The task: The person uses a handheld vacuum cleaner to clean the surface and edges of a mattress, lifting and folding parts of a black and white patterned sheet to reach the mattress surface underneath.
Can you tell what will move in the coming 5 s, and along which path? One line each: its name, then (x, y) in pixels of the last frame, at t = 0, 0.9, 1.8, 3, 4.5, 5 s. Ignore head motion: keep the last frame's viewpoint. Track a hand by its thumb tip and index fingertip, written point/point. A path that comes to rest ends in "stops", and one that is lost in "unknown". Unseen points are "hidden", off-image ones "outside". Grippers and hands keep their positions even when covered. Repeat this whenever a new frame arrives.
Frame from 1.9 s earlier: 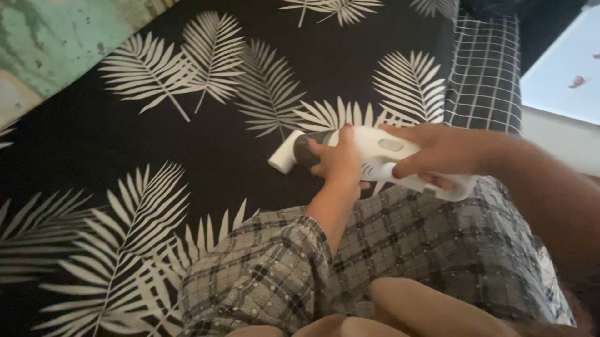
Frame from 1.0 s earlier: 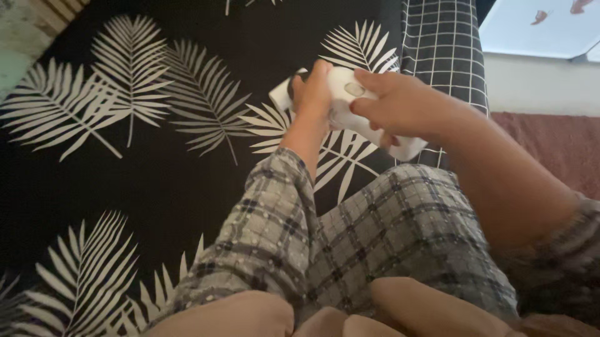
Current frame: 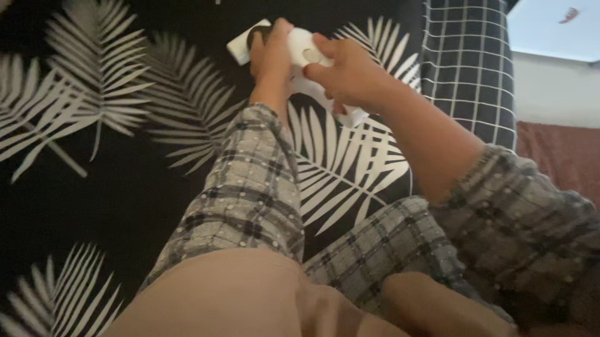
white handheld vacuum cleaner: (302, 58) (310, 132) (301, 168) (457, 113) (139, 216) (94, 227)
left hand: (287, 26)/(260, 29) (288, 104)/(255, 110) (270, 142)/(232, 157) (436, 71)/(376, 80) (94, 192)/(50, 215) (47, 202)/(12, 218)
right hand: (306, 71)/(315, 37) (318, 156)/(317, 103) (326, 203)/(301, 132) (488, 154)/(496, 77) (173, 248)/(142, 177) (114, 265)/(99, 187)

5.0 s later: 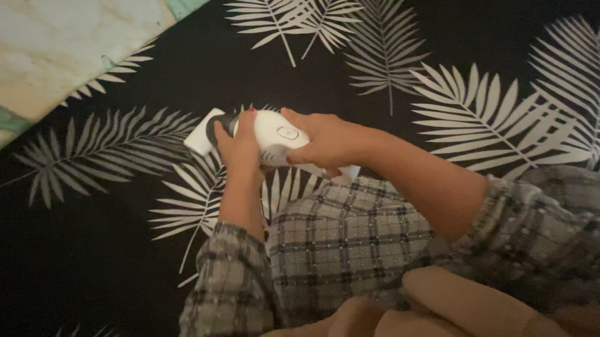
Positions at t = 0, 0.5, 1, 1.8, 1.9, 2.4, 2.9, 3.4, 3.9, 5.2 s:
white handheld vacuum cleaner: (271, 137) (295, 125) (297, 120) (248, 159) (251, 161) (288, 154) (407, 139) (382, 144) (319, 80) (233, 194)
left hand: (251, 110)/(217, 118) (274, 97)/(244, 107) (279, 90)/(247, 98) (223, 145)/(213, 143) (230, 147)/(222, 147) (275, 138)/(257, 142) (403, 113)/(349, 108) (374, 121)/(325, 110) (308, 57)/(276, 58) (206, 172)/(169, 198)
right hand: (292, 161)/(286, 109) (312, 141)/(309, 93) (309, 145)/(313, 91) (279, 189)/(265, 139) (279, 190)/(268, 143) (311, 178)/(305, 138) (445, 151)/(445, 138) (409, 154)/(407, 138) (338, 86)/(348, 78) (253, 185)/(257, 172)

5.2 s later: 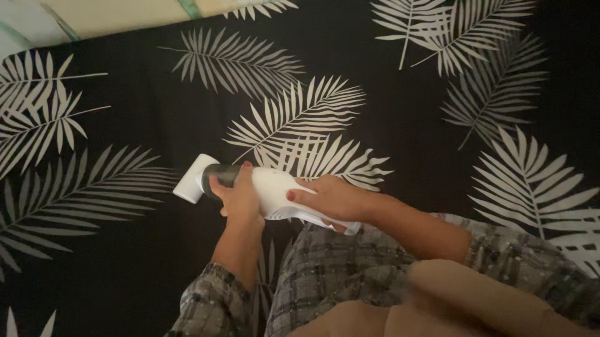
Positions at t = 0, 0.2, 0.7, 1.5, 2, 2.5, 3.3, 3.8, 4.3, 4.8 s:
white handheld vacuum cleaner: (268, 192) (270, 189) (302, 163) (449, 193) (449, 166) (512, 207) outside (597, 147) (592, 150) outside
left hand: (249, 163)/(209, 176) (251, 165)/(214, 170) (290, 139)/(256, 139) (462, 149)/(453, 157) (448, 124)/(430, 128) (523, 164)/(486, 157) outside/(578, 137) (593, 102)/(588, 120) (592, 108)/(535, 108) outside/(546, 92)
right hand: (292, 193)/(297, 178) (296, 194)/(296, 185) (329, 171)/(325, 163) (419, 246)/(419, 198) (433, 214)/(436, 170) (482, 249)/(496, 208) (598, 223)/outside (586, 183)/(598, 143) (596, 200)/outside outside

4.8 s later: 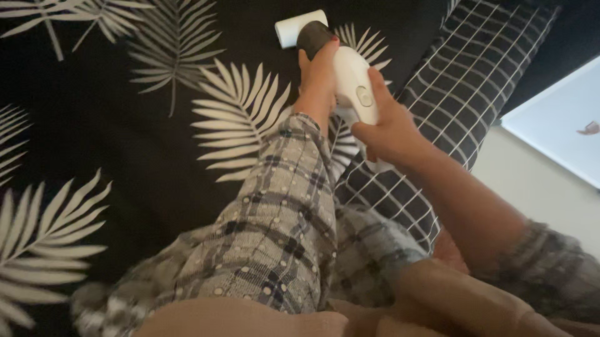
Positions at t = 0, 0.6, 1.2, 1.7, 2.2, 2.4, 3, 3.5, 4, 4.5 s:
white handheld vacuum cleaner: (351, 82) (222, 143) (132, 143) (21, 199) outside outside outside outside outside (154, 182)
left hand: (336, 37)/(301, 46) (168, 118)/(157, 157) (85, 107)/(76, 136) outside outside outside outside outside outside (83, 124)/(122, 140)
right hand: (360, 128)/(376, 68) (266, 175)/(225, 110) (160, 191)/(137, 118) (45, 238)/outside outside outside outside outside outside (150, 225)/(181, 146)

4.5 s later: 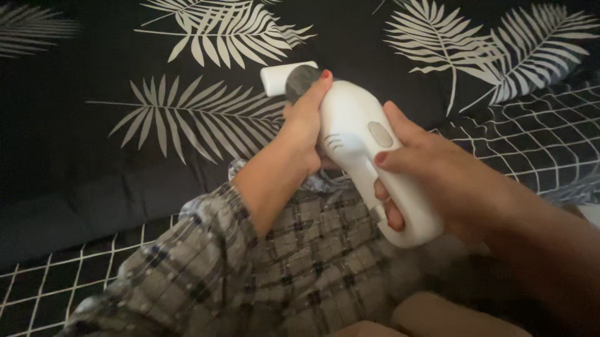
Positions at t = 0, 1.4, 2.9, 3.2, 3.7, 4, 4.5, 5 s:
white handheld vacuum cleaner: (351, 133) (393, 128) (567, 133) (586, 125) outside (587, 155) (558, 144) (566, 143)
left hand: (326, 72)/(316, 96) (369, 76)/(348, 79) (535, 77)/(518, 90) (553, 77)/(574, 104) (501, 165)/(508, 155) (545, 184)/(548, 173) (452, 209)/(452, 201) (446, 233)/(445, 234)
right hand: (372, 160)/(386, 111) (424, 159)/(434, 115) outside outside outside outside (588, 179)/outside (584, 175)/outside

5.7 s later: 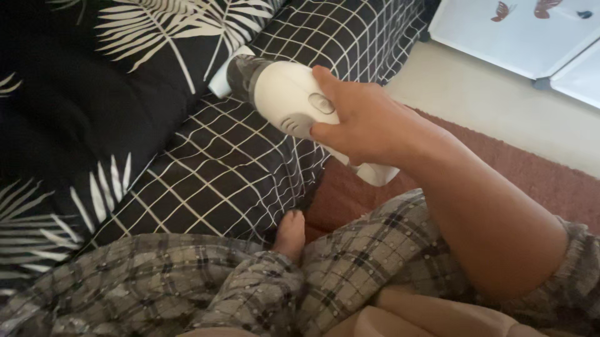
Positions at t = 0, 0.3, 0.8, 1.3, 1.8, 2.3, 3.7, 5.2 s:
white handheld vacuum cleaner: (292, 101) (295, 90) (298, 91) (318, 87) (330, 93) (323, 68) (335, 57) (311, 110)
left hand: (303, 224)/(299, 208) (298, 234)/(292, 216) (317, 214)/(315, 214) (255, 86)/(274, 86) (326, 85)/(295, 86) (317, 50)/(283, 62) (323, 21)/(320, 31) (271, 87)/(231, 83)
right hand: (317, 130)/(325, 65) (313, 114)/(316, 48) (323, 116)/(327, 50) (351, 117)/(352, 46) (356, 125)/(367, 61) (331, 96)/(348, 27) (345, 80)/(372, 27) (356, 128)/(311, 65)

